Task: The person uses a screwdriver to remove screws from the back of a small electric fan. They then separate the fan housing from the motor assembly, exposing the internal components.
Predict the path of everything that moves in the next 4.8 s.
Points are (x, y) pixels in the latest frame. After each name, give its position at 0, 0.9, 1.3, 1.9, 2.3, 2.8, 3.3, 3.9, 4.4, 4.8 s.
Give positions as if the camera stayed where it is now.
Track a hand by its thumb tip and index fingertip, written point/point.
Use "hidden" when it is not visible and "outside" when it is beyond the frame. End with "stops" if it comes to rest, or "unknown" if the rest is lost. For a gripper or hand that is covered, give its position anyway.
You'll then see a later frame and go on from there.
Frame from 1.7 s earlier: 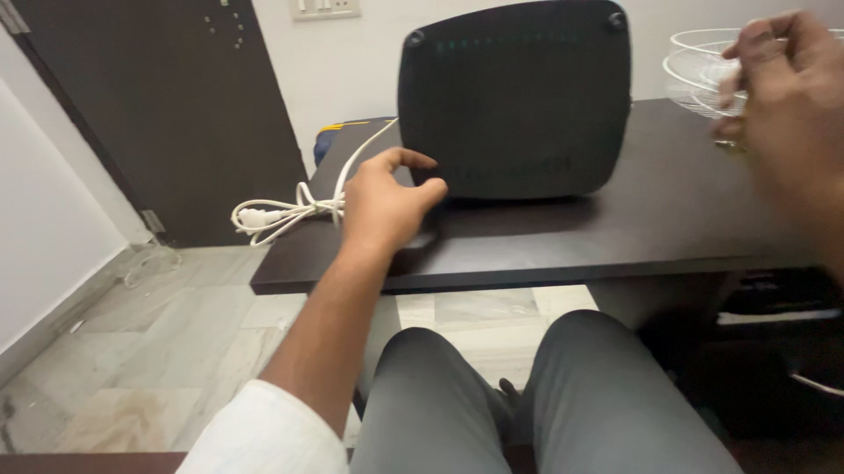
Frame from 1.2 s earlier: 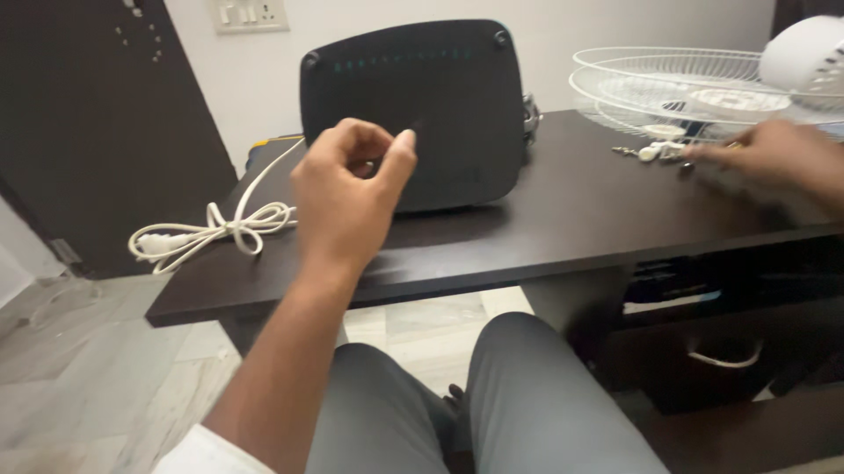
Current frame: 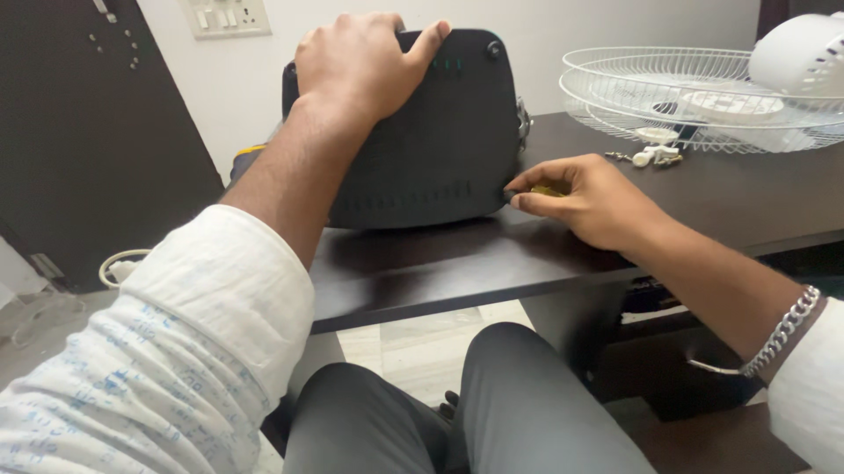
yellow screwdriver: (546, 191) (550, 202) (546, 192) (540, 177) (549, 178) (544, 182) (544, 173) (535, 180) (528, 186) (596, 139)
left hand: (441, 32)/(393, 43) (445, 31)/(396, 31) (446, 33)/(397, 33) (444, 32)/(395, 32) (441, 31)/(391, 32) (442, 31)/(393, 28) (441, 31)/(392, 31) (439, 32)/(391, 30) (463, 105)/(453, 60) (504, 219)/(504, 176)
right hand: (516, 202)/(512, 193) (524, 186)/(521, 184) (520, 187)/(511, 187) (511, 194)/(514, 180) (512, 196)/(531, 169) (511, 198)/(515, 185) (514, 188)/(517, 177) (509, 188)/(504, 170) (517, 200)/(506, 173) (577, 157)/(556, 150)

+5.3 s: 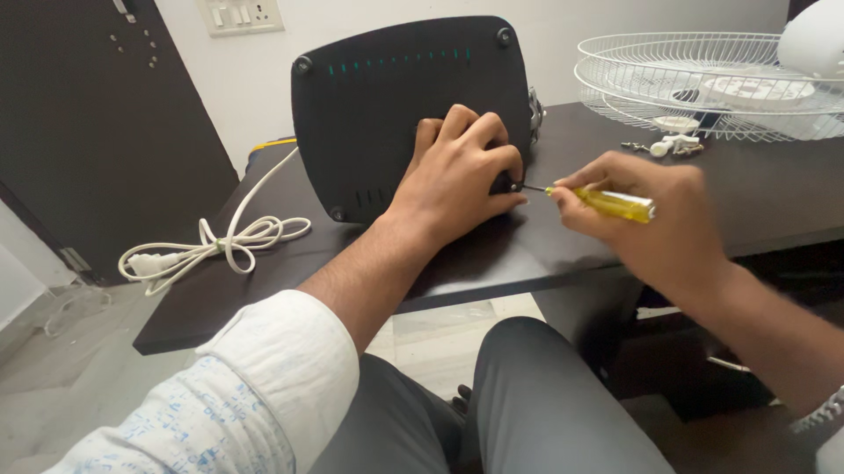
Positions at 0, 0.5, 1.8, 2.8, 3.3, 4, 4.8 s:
yellow screwdriver: (596, 200) (567, 217) (558, 228) (564, 218) (546, 200) (549, 198) (545, 204)
left hand: (523, 207)/(510, 183) (520, 199)/(512, 183) stops
right hand: (563, 197)/(566, 186) (542, 223)/(539, 197) (551, 234)/(516, 217) (545, 233)/(520, 201) (561, 235)/(555, 212) (564, 228)/(561, 203) (566, 246)/(552, 225)

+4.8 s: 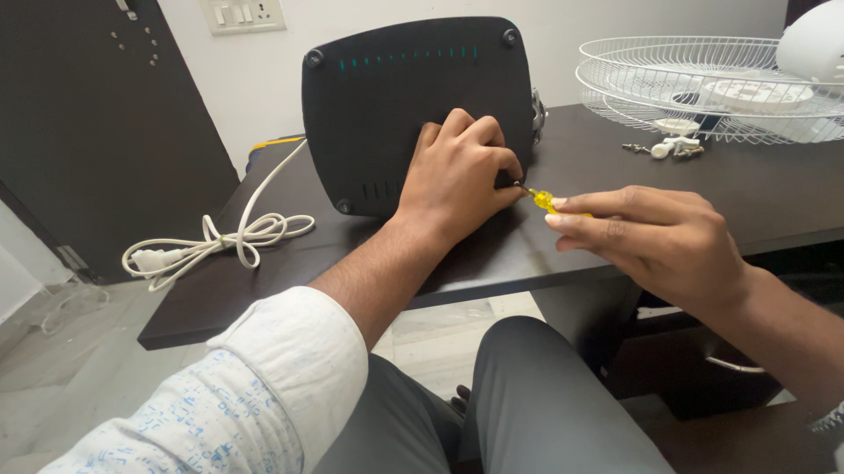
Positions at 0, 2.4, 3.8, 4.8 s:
yellow screwdriver: (547, 203) (540, 196) (553, 183) (550, 189)
left hand: (519, 195)/(512, 179) (445, 3)/(389, 29) (456, 26)/(396, 42) (457, 26)/(393, 47)
right hand: (567, 244)/(554, 223) (559, 229)/(553, 202) (564, 200)/(554, 175) (560, 216)/(552, 186)

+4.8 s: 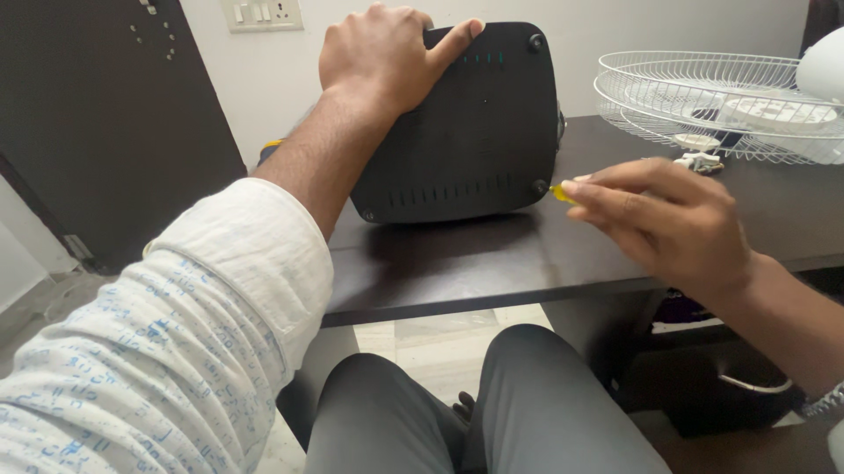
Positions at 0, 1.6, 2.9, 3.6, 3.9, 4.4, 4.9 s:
black fan base: (447, 124) (447, 120) (447, 120) (457, 117) (463, 120) stops
yellow screwdriver: (564, 194) (610, 200) (609, 208) (614, 181) (610, 185) (598, 178) (597, 176)
small metal screw: (542, 188) (540, 186) hidden (551, 171) (557, 176) (556, 172) (559, 169)
left hand: (478, 33)/(413, 52) (494, 66)/(468, 14) (528, 193)/(537, 128) (465, 35)/(405, 52) (474, 38)/(410, 54) (479, 36)/(410, 59) (482, 35)/(414, 55)
right hand: (574, 221)/(567, 190) (587, 207)/(587, 182) (580, 212)/(582, 193) (594, 190)/(593, 167) (597, 187)/(590, 174) (604, 186)/(608, 173) (602, 183)/(609, 181)

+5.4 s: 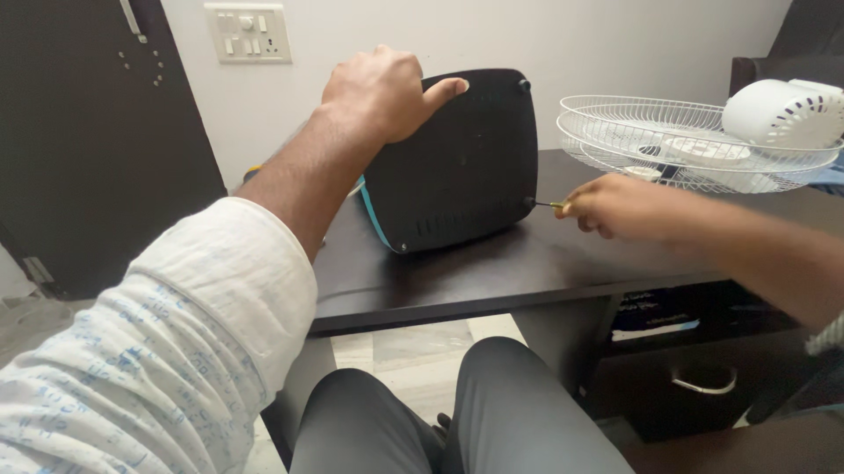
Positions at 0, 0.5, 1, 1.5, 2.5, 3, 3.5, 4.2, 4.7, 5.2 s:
yellow screwdriver: (563, 207) (569, 207) (574, 211) (556, 209) (553, 208) (559, 209) (545, 200) (548, 201) (566, 200) (558, 207)
right hand: (570, 208)/(561, 215) (574, 215)/(576, 213) (572, 200)/(572, 226) (563, 218)/(571, 214) (556, 213)/(572, 217) (559, 201)/(555, 223) (551, 209)/(573, 209) (555, 203)/(556, 201) (563, 212)/(565, 202) (566, 210)/(560, 213)

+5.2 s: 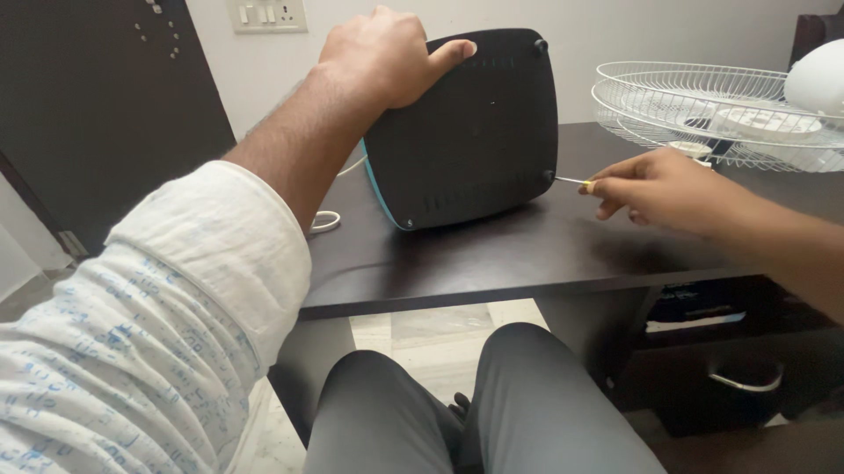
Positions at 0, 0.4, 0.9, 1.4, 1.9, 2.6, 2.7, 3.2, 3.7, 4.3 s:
black fan base: (460, 129) (460, 126) (461, 126) (457, 134) (447, 130) (444, 129) (440, 128) (404, 136) (426, 143) (417, 147)
yellow screwdriver: (587, 184) (601, 185) (596, 184) (573, 193) (566, 191) (570, 191) (609, 171) (588, 110) (565, 127) (537, 148)
small metal screw: (549, 175) (550, 173) (553, 173) (554, 184) (545, 183) (538, 185) (491, 218) (491, 218) (491, 218) (501, 220)
left hand: (471, 51)/(404, 64) (469, 51)/(402, 69) (469, 53)/(404, 67) (465, 56)/(402, 71) (456, 54)/(397, 73) (449, 57)/(396, 70) (442, 70)/(397, 69) (368, 97)/(340, 56) (439, 152)/(424, 107) (504, 238)/(502, 218)
right hand: (596, 188)/(589, 191) (594, 197)/(587, 179) (592, 194)/(583, 174) (585, 202)/(598, 200) (567, 194)/(565, 212) (578, 191)/(579, 220) (608, 177)/(605, 203) (570, 76)/(565, 101) (499, 102)/(480, 107) (520, 118)/(508, 126)

